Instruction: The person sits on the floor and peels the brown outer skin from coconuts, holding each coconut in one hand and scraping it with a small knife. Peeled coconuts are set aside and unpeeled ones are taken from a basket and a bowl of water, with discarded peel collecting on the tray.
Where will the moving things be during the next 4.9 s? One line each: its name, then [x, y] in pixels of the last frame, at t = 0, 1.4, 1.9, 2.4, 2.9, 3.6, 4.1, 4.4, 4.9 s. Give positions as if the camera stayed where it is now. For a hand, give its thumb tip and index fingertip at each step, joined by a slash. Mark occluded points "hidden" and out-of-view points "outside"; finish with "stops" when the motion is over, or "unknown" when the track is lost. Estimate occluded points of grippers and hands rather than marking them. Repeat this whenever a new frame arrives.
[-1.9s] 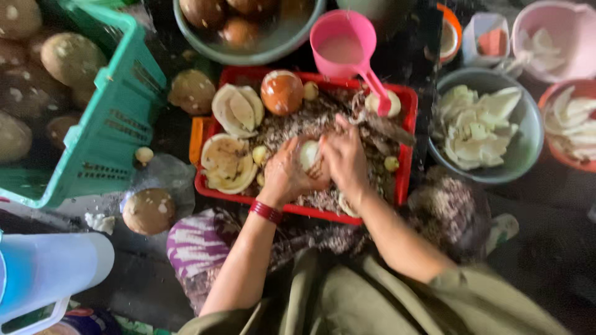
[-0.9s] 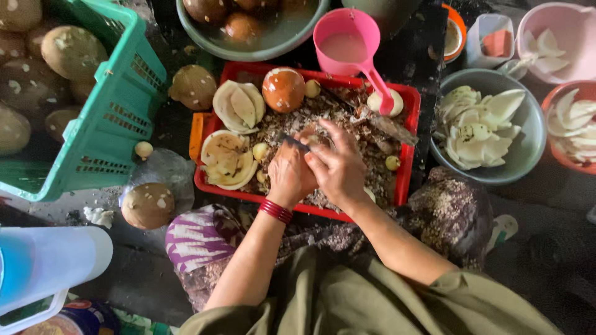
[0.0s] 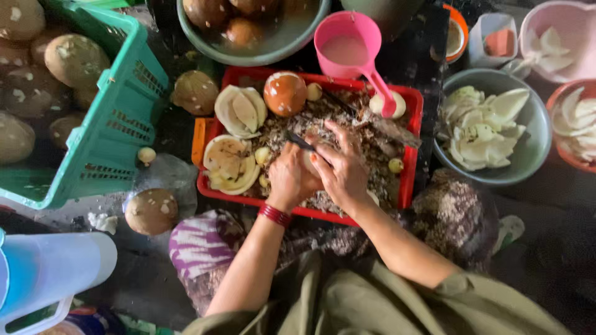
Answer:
small black-handled peeling knife: [303, 143] [324, 116] [327, 118] [330, 119] [336, 131] [315, 126] [332, 117] [316, 122] [331, 125]
left hand: [332, 177]/[311, 135] [333, 174]/[312, 134] [336, 174]/[315, 135] [316, 185]/[294, 136] [326, 178]/[304, 134] [331, 180]/[315, 136] [335, 184]/[310, 134] [332, 177]/[313, 134] [331, 185]/[314, 137]
right hand: [322, 148]/[321, 139] [329, 140]/[321, 141] [332, 138]/[333, 137] [341, 134]/[333, 133] [340, 139]/[333, 135] [319, 147]/[311, 146] [336, 133]/[326, 132] [325, 145]/[316, 155] [330, 139]/[317, 138]

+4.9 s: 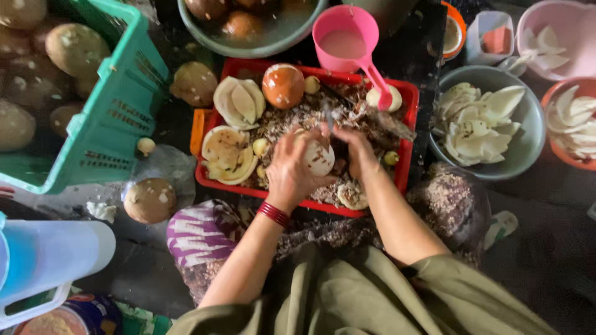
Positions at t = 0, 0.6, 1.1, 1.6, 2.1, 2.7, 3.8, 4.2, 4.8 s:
small black-handled peeling knife: [329, 119] [315, 130] [302, 140] [312, 114] [317, 119] [322, 124] hidden hidden [302, 148]
left hand: [328, 178]/[312, 129] [326, 160]/[311, 130] [326, 158]/[307, 123] [325, 165]/[309, 126] [323, 161]/[304, 125] [330, 177]/[314, 129] [328, 169]/[304, 125] stops
right hand: [328, 133]/[315, 132] [324, 138]/[324, 137] [323, 145]/[322, 135] [319, 136]/[313, 136] [323, 132]/[321, 130] [325, 136]/[321, 136] [327, 133]/[321, 137] [325, 137]/[322, 139] [317, 145]/[317, 134]

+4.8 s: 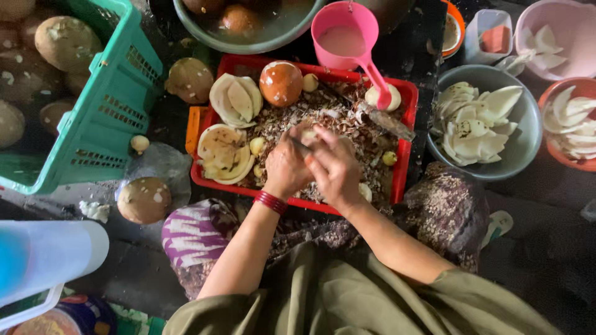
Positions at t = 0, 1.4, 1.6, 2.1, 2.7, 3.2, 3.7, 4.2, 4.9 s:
peeled white coconut: [308, 147] [310, 146] [315, 151] [314, 152] [308, 155] [309, 154] [305, 146] [272, 128] [268, 126]
small black-handled peeling knife: [300, 147] [295, 140] [317, 118] [332, 119] [328, 120] [304, 137] [312, 146] [321, 155] [321, 155]
large knife with grey handle: [385, 120] [385, 120] [385, 120] [385, 120] [385, 120] [385, 120] [382, 120] [340, 97] [346, 135]
left hand: [329, 166]/[303, 121] [327, 162]/[304, 123] [330, 173]/[308, 130] [326, 173]/[308, 128] [322, 180]/[302, 133] [328, 171]/[300, 126] [319, 169]/[312, 123] [236, 131]/[268, 114] [237, 129]/[260, 111]
right hand: [315, 144]/[315, 133] [326, 137]/[323, 129] [324, 134]/[316, 139] [332, 133]/[320, 132] [331, 131]/[322, 133] [326, 139]/[325, 136] [356, 127]/[355, 117] [353, 144]/[360, 135] [322, 172]/[328, 155]

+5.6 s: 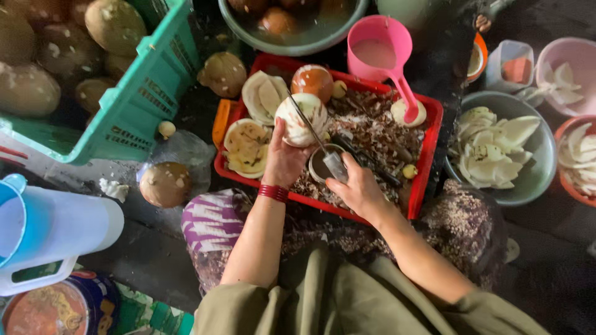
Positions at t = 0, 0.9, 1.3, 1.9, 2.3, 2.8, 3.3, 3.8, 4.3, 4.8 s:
peeled white coconut: [302, 120] [282, 125] [331, 143] [330, 149] [308, 154] [329, 148] [334, 159] [318, 156] [317, 32] [315, 47]
large knife with grey handle: [318, 140] [356, 126] [359, 110] stops
left hand: [276, 120]/[301, 111] [270, 126]/[270, 110] [330, 157]/[319, 122] [339, 168]/[315, 130] [282, 157]/[302, 136] [299, 146]/[303, 122] [330, 167]/[324, 132] [294, 170]/[309, 144] [291, 39]/[284, 14] [307, 40]/[303, 41]
right hand: [328, 182]/[339, 163] [349, 165]/[357, 143] [339, 174]/[345, 118] [341, 160]/[356, 117] [366, 135]/[354, 127] [362, 137]/[358, 123] [339, 168]/[341, 134] [340, 155]/[327, 130] [333, 32]/[342, 7] [312, 44]/[323, 34]

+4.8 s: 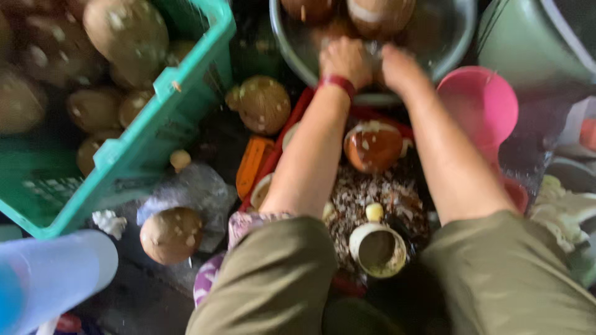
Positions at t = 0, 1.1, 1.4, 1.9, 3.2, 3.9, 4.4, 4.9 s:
peeled white coconut: [371, 63] [380, 116] [451, 175] [595, 261] hidden hidden hidden hidden
small black-handled peeling knife: [401, 227] [401, 227] [401, 227] [401, 227] [401, 227] [415, 213] [423, 204] [399, 202]
brown unpeeled coconut with white flecks: [261, 104] [261, 104] [261, 104] [261, 104] [261, 104] [261, 104] [255, 93] [403, 61]
left hand: [363, 55]/[358, 54] [368, 122]/[355, 105] [415, 186]/[408, 165] [322, 163]/[318, 141] [284, 155]/[278, 140] [326, 68]/[309, 3] [277, 93]/[246, 60] [399, 51]/[376, 5]
right hand: [368, 59]/[382, 47] [419, 112]/[412, 104] [471, 188]/[460, 171] outside [394, 217]/[402, 203] [424, 221]/[422, 213] [411, 213]/[412, 203] [398, 214]/[402, 201]

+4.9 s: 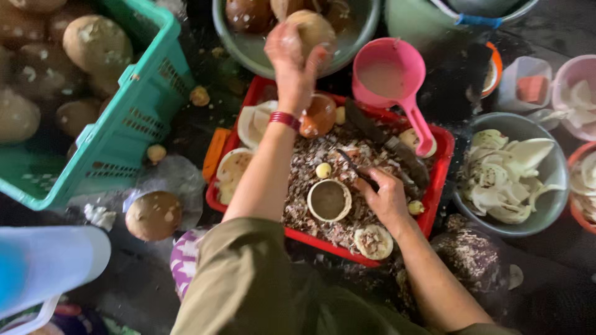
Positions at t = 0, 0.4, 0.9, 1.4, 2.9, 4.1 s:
small black-handled peeling knife: [356, 168] [363, 161] [371, 153] [365, 154] [364, 180] [364, 180]
large knife with grey handle: [387, 141] [387, 141] [387, 141] [387, 141] [385, 137] [289, 166]
brown unpeeled coconut with white flecks: [307, 36] hidden hidden hidden [321, 38] [321, 38]
tan unpeeled coconut: [154, 216] [154, 216] [156, 207] [281, 189] [312, 163] [278, 164]
left hand: [324, 39]/[291, 3] [287, 98]/[283, 75] [194, 204]/[140, 182] [294, 203]/[269, 148] [284, 154]/[305, 135] [250, 142]/[275, 131]
right hand: [361, 183]/[364, 172] [372, 171]/[376, 160] [377, 163]/[378, 157] [366, 167]/[364, 164] [391, 154]/[398, 136] [320, 184]/[325, 165]

